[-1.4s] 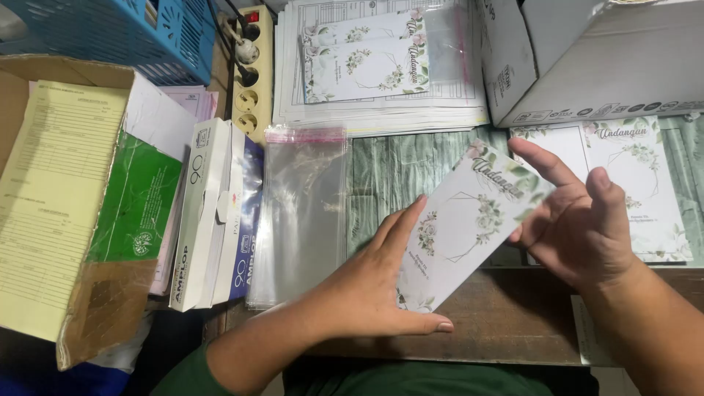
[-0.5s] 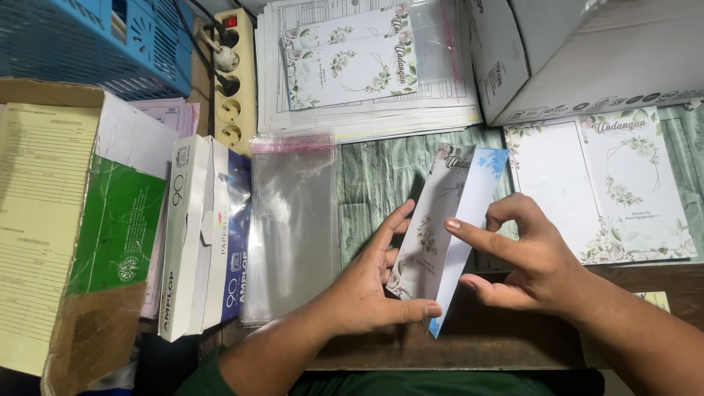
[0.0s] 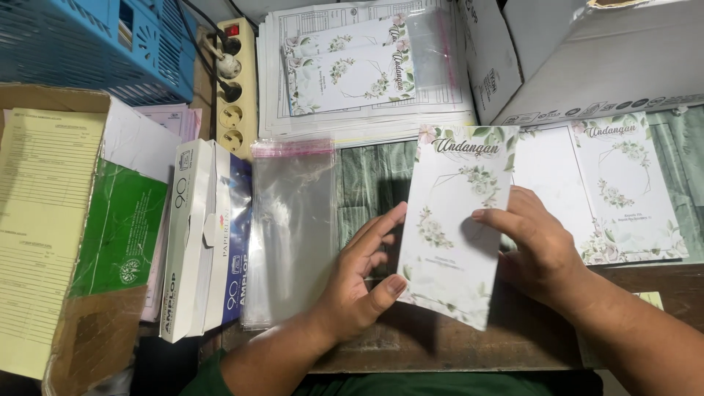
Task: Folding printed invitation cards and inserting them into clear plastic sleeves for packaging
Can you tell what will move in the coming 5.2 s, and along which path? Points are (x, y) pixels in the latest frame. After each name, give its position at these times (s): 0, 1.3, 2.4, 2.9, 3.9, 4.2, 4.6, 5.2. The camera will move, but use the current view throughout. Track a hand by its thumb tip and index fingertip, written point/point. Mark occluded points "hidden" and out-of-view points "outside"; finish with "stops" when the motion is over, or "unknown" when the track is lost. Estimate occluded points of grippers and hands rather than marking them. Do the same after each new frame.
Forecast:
white floral invitation card: (456, 223) (445, 228) (442, 205) (421, 212) (415, 221) (413, 217) (412, 216) (418, 216)
left hand: (401, 280)/(401, 207) (446, 336)/(427, 244) (399, 251)/(427, 232) (404, 280)/(427, 244) (399, 285)/(423, 246) (370, 261)/(403, 228) (334, 247)/(326, 174) (375, 232)/(350, 185)
right hand: (468, 243)/(486, 212) (466, 246)/(447, 189) (463, 241)/(446, 187) (491, 223)/(467, 194) (436, 224)/(417, 182) (443, 222)/(412, 196) (448, 233)/(412, 210) (453, 245)/(419, 219)

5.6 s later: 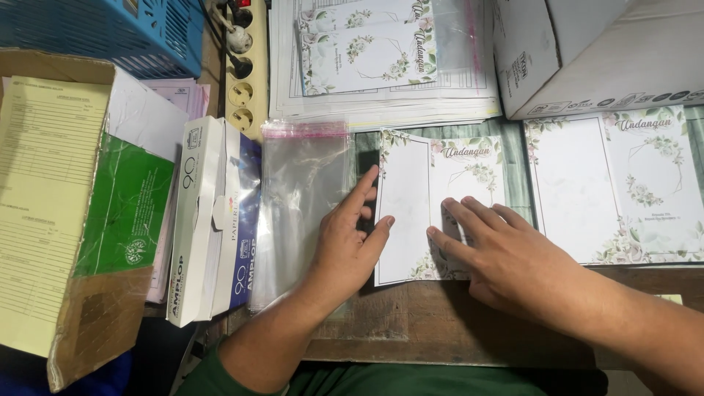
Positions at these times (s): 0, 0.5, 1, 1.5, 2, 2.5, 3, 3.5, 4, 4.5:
right hand: (479, 284)/(432, 232) (487, 309)/(432, 264) (467, 270)/(434, 216) (448, 215)/(440, 169) (430, 260)/(446, 181) (433, 265)/(447, 171) (429, 290)/(440, 183) (417, 250)/(444, 158) (444, 292)/(445, 203) (467, 329)/(429, 246)

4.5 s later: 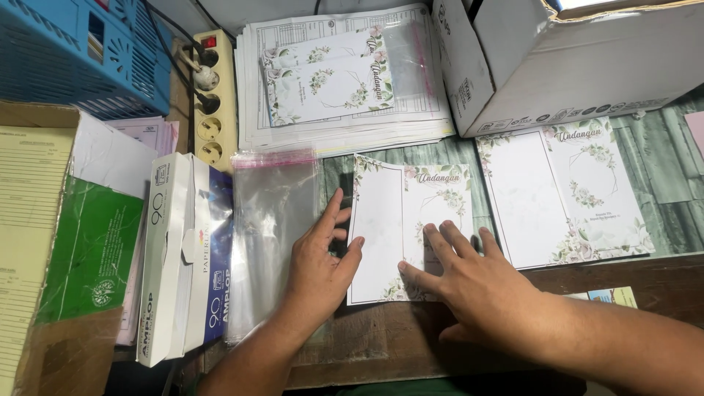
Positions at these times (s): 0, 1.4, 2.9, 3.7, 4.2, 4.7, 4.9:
white floral invitation card: (407, 231) (408, 232) (598, 203) (571, 196) (561, 195) (528, 191) (528, 191)
left hand: (359, 242)/(335, 189) (365, 235)/(338, 185) (355, 248)/(331, 204) (365, 254)/(356, 216) (368, 258)/(359, 219) (387, 282)/(388, 263) (387, 286)/(386, 265)
right hand: (443, 340)/(400, 262) (438, 336)/(401, 285) (668, 186)/(679, 164) (626, 183)/(643, 169) (625, 181)/(650, 168) (436, 200)/(429, 178) (373, 111)/(351, 71)

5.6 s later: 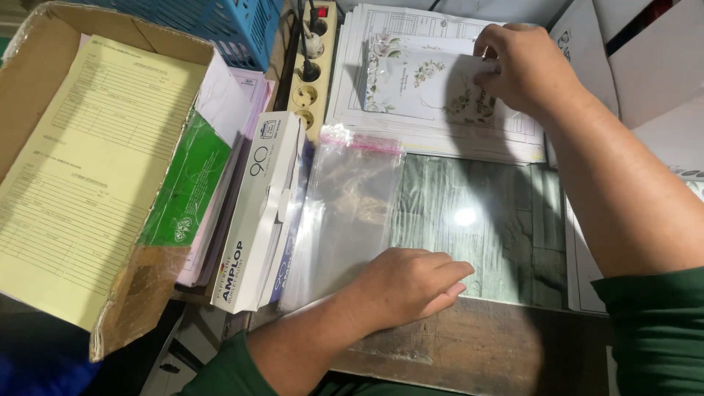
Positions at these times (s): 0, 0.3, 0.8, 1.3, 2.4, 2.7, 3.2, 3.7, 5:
white floral invitation card: (430, 85) (468, 94) (540, 250) (490, 219) (483, 208) (487, 220) (551, 207) stops
clear plastic sleeve: (451, 89) (490, 103) (558, 268) (518, 230) (520, 217) (522, 232) (522, 215) (401, 239) (376, 241)
left hand: (458, 288)/(460, 278) (460, 272)/(470, 257) (470, 274)/(459, 217) (414, 214)/(418, 215) (406, 212)/(407, 216) (416, 217)/(409, 192) (370, 246)/(411, 210) (345, 271)/(340, 274) (334, 261)/(369, 239)
right hand: (487, 80)/(482, 56) (540, 116)/(544, 93) (642, 255)/(646, 235) (622, 269)/(624, 253) (666, 262)/(590, 240) (663, 269)/(571, 234) (697, 232)/(658, 206) (697, 226)/(665, 203) (676, 233)/(641, 206)

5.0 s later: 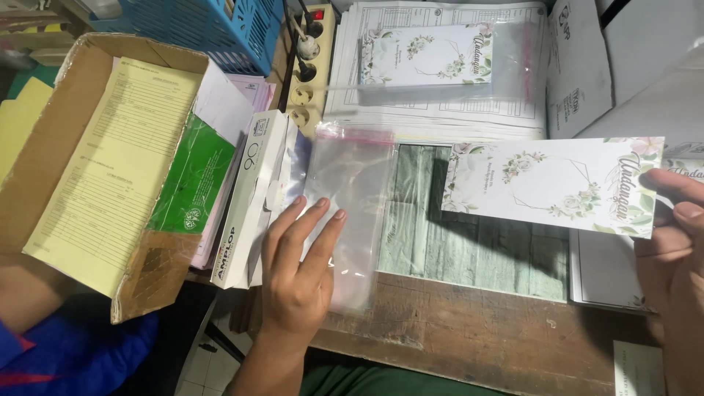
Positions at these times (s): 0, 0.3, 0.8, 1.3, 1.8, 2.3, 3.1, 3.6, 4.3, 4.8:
white floral invitation card: (551, 185) (546, 187) (546, 190) (537, 211) (526, 258) (541, 261) (559, 269) (487, 257) (464, 248) (468, 240)
left hand: (312, 236)/(340, 215) (330, 262)/(348, 237) (350, 287)/(349, 248) (403, 283)/(366, 233) (476, 344)/(458, 246) (487, 343)/(472, 254) (512, 378)/(462, 266) (459, 299)/(487, 282) (433, 296)/(467, 275) (395, 269)/(396, 223)
right hand: (679, 207)/(644, 181) (668, 203)/(641, 179) (666, 206)/(642, 180) (638, 224)/(643, 207) (657, 283)/(615, 166) (548, 301)/(541, 195) (671, 284)/(587, 220) (540, 226)/(551, 193) (482, 262)/(477, 212) (497, 266)/(467, 233)

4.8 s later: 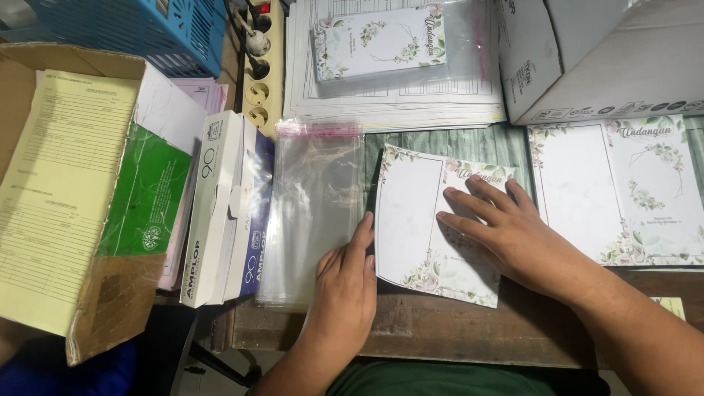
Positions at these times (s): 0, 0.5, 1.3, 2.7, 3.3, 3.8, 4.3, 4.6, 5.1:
white floral invitation card: (441, 224) (446, 224) (446, 221) (433, 216) (433, 217) (429, 208) (465, 210) (598, 163) (633, 187)
left hand: (372, 264)/(367, 217) (418, 279)/(392, 220) (402, 276)/(392, 221) (392, 269)/(372, 217) (394, 272)/(373, 218) (375, 281)/(361, 232) (388, 299)/(367, 245) (404, 302)/(403, 260) (433, 300)/(448, 274)
right hand: (473, 246)/(440, 218) (486, 247)/(440, 223) (458, 213)/(443, 171) (468, 329)/(434, 292) (476, 333)/(429, 295) (484, 233)/(511, 158) (533, 216)/(539, 199) (668, 178)/(686, 155) (692, 175)/outside

